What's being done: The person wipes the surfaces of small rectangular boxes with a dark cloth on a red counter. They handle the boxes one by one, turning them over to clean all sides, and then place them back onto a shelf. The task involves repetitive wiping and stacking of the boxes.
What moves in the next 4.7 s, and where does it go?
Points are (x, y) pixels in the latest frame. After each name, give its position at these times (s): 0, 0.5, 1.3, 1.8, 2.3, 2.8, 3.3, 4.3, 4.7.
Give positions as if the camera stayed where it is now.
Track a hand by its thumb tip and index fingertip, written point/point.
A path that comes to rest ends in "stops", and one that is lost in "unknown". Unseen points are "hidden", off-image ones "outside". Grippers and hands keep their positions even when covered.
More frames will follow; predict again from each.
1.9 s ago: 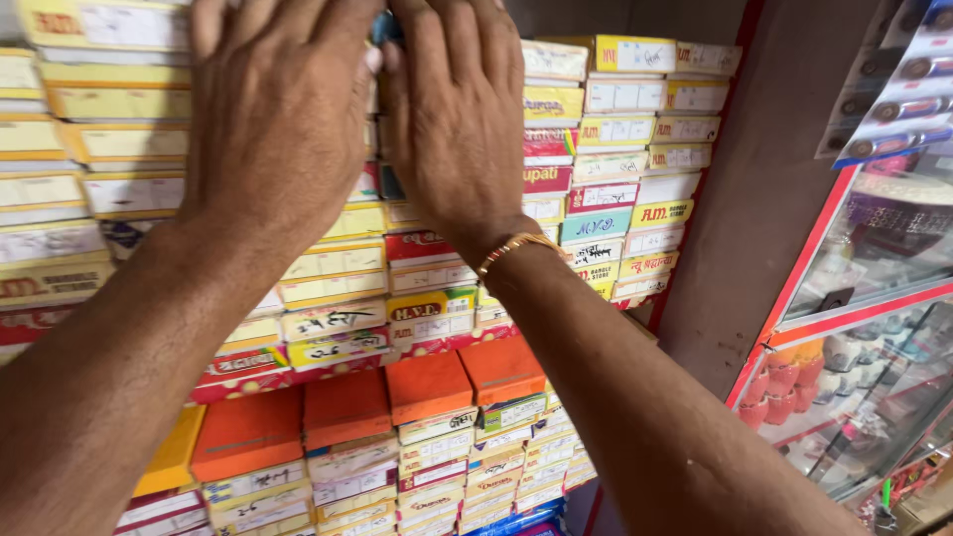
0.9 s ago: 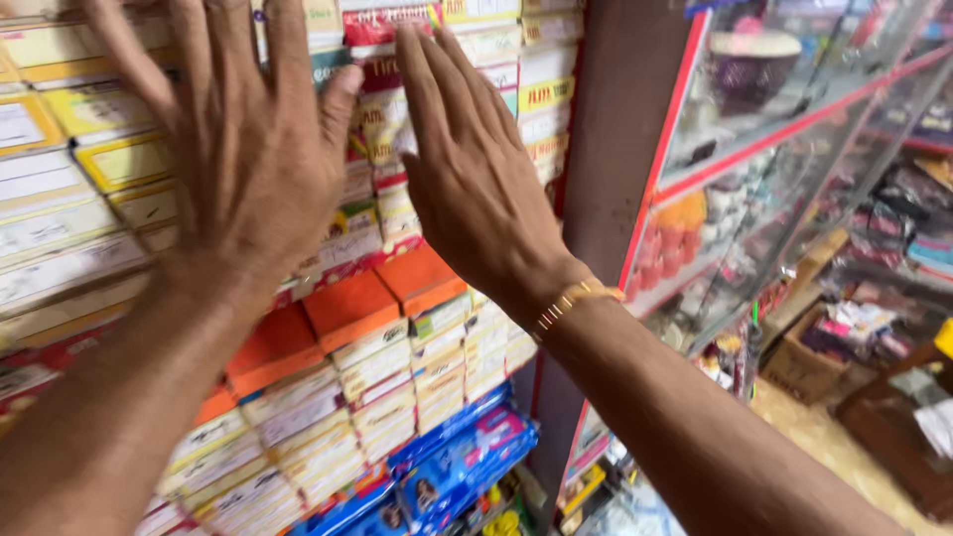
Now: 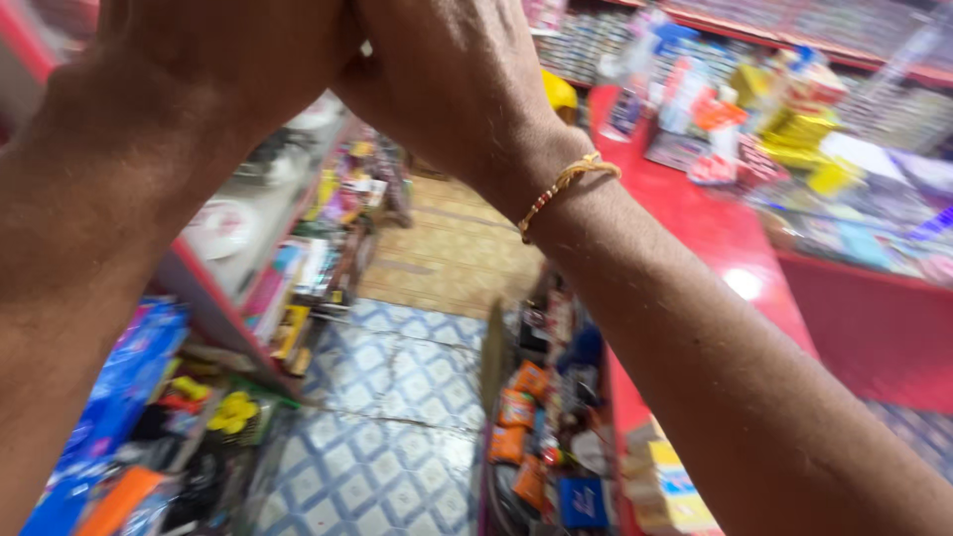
orange patterned box with white underside: hidden (727, 350) (675, 348) (659, 307) (668, 270) (670, 270) (666, 271) (659, 274) (655, 278)
dark grey cloth: hidden (725, 344) (725, 344) (653, 356) (660, 317) (615, 271) (586, 277) (606, 272) (618, 263)
right hand: (331, 44)/(333, 22) (732, 152)/(753, 150) (722, 365)/(722, 305) (706, 319)/(702, 301) (723, 311)/(736, 283) (717, 273)/(714, 243) (668, 274)/(673, 250) (683, 272)/(680, 246) (697, 261)/(697, 243)

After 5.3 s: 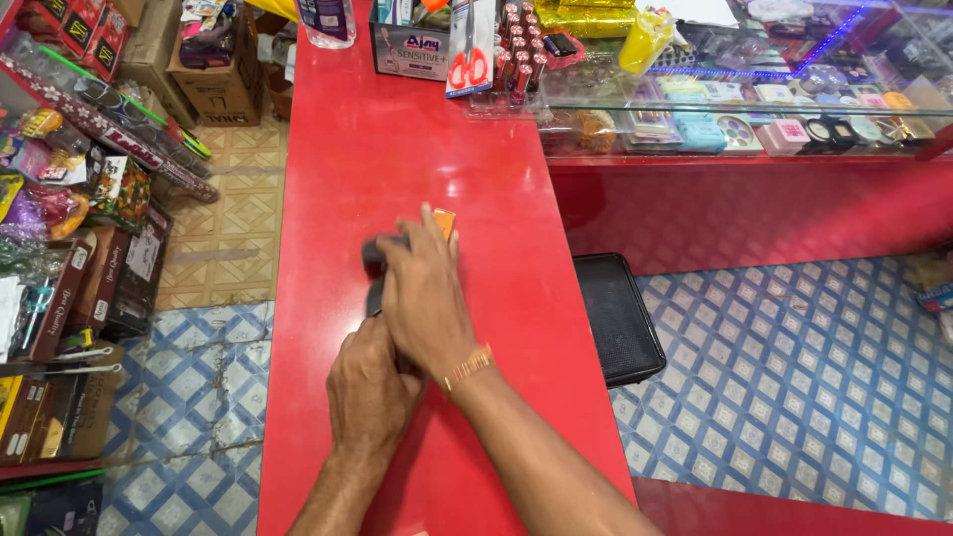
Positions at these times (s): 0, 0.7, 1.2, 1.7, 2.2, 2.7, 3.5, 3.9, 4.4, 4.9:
orange patterned box with white underside: (414, 275) (409, 292) (416, 280) (422, 278) (416, 285) (412, 289) (412, 294) (428, 298) (376, 306) (381, 291)
dark grey cloth: (381, 265) (402, 220) (389, 260) (364, 284) (387, 284) (450, 289) (415, 210) (405, 215) (358, 260) (399, 231)
left hand: (408, 359)/(397, 329) (412, 351)/(390, 303) (399, 354)/(377, 297) (412, 353)/(360, 302) (417, 348)/(355, 299) (422, 344)/(364, 298) (421, 341)/(399, 289) (413, 309)/(360, 266) (417, 312)/(392, 285) (418, 300)/(405, 249)
right hand: (396, 272)/(380, 243) (419, 254)/(419, 203) (415, 316)/(398, 255) (402, 324)/(396, 269) (425, 316)/(414, 274) (442, 346)/(462, 295) (424, 237)/(436, 201) (424, 250)/(426, 204) (418, 274)/(398, 224) (406, 260)/(423, 210)

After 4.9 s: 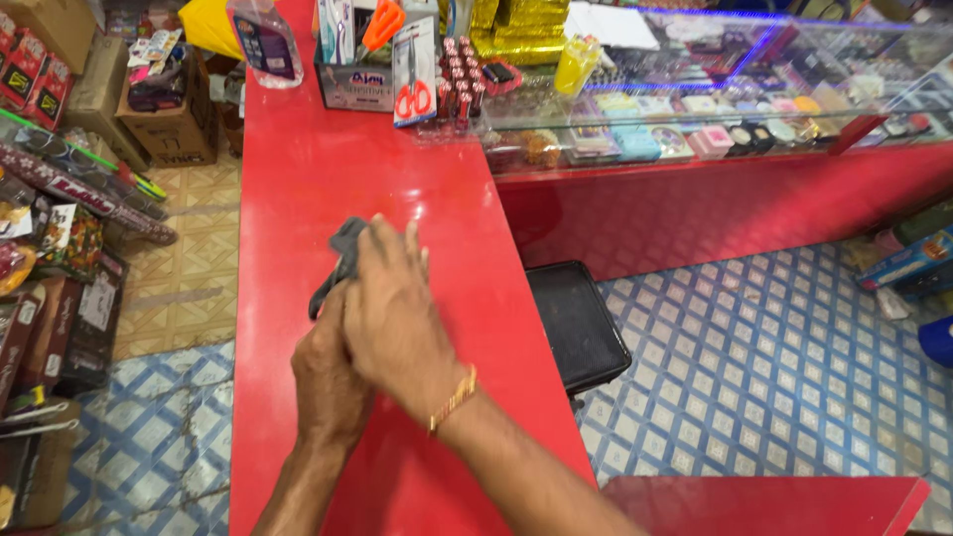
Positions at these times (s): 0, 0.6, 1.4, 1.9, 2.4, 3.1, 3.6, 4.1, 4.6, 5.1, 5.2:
orange patterned box with white underside: (333, 319) (339, 303) (313, 291) (294, 286) (330, 296) (352, 326) (349, 309) (352, 314) (371, 306) (377, 309) (379, 317)
dark grey cloth: (341, 261) (394, 272) (324, 257) (342, 277) (380, 271) (361, 276) (314, 251) (352, 226) (374, 282) (345, 292) (358, 295)
left hand: (369, 325)/(351, 277) (308, 279)/(284, 271) (296, 238)/(326, 231) (276, 242)/(331, 248) (309, 246)/(344, 270) (350, 313)/(306, 272) (375, 365)/(319, 341) (376, 378)/(318, 344) (387, 364)/(335, 349) (353, 325)/(317, 329) (351, 339)/(317, 335)
right hand: (350, 287)/(364, 238) (385, 271)/(364, 295) (356, 295)/(346, 258) (382, 328)/(374, 278) (379, 288)/(361, 264) (373, 324)/(369, 278) (351, 311)/(321, 273) (374, 286)/(352, 246) (413, 348)/(372, 305) (388, 349)/(350, 302) (401, 355)/(368, 310)

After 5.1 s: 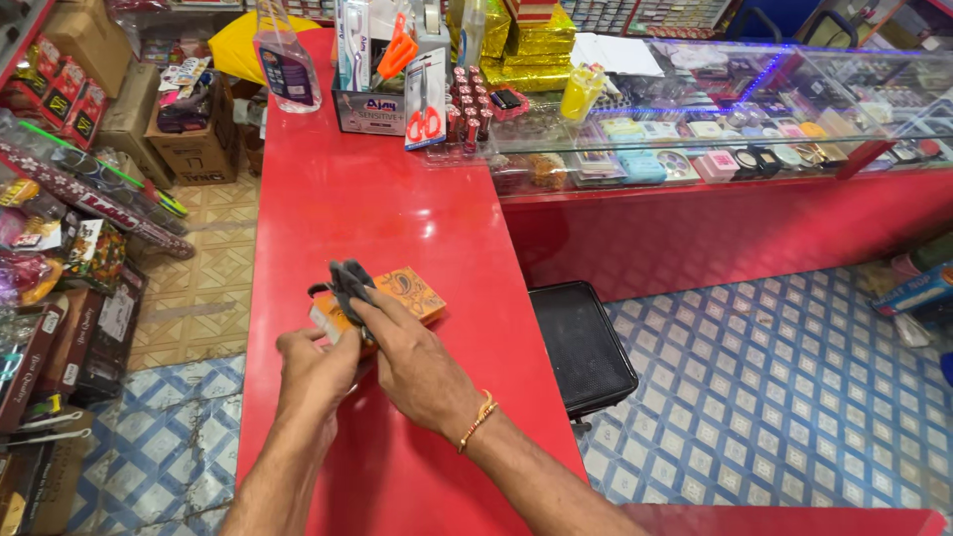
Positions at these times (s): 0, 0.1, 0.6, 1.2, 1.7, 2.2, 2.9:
orange patterned box with white underside: (380, 308) (381, 316) (418, 300) (404, 286) (396, 290) (230, 284) hidden
dark grey cloth: (348, 287) (360, 290) (412, 315) (446, 336) (457, 353) (483, 373) (483, 373)
left hand: (357, 322)/(324, 327) (355, 336)/(323, 333) (384, 405)/(366, 379) (389, 332)/(344, 257) (408, 335)/(356, 322) (274, 392)/(102, 321) unknown
right hand: (388, 343)/(354, 299) (400, 350)/(370, 308) (447, 365)/(427, 317) (429, 406)/(424, 367) (427, 392)/(427, 367) (249, 266)/(375, 194) unknown

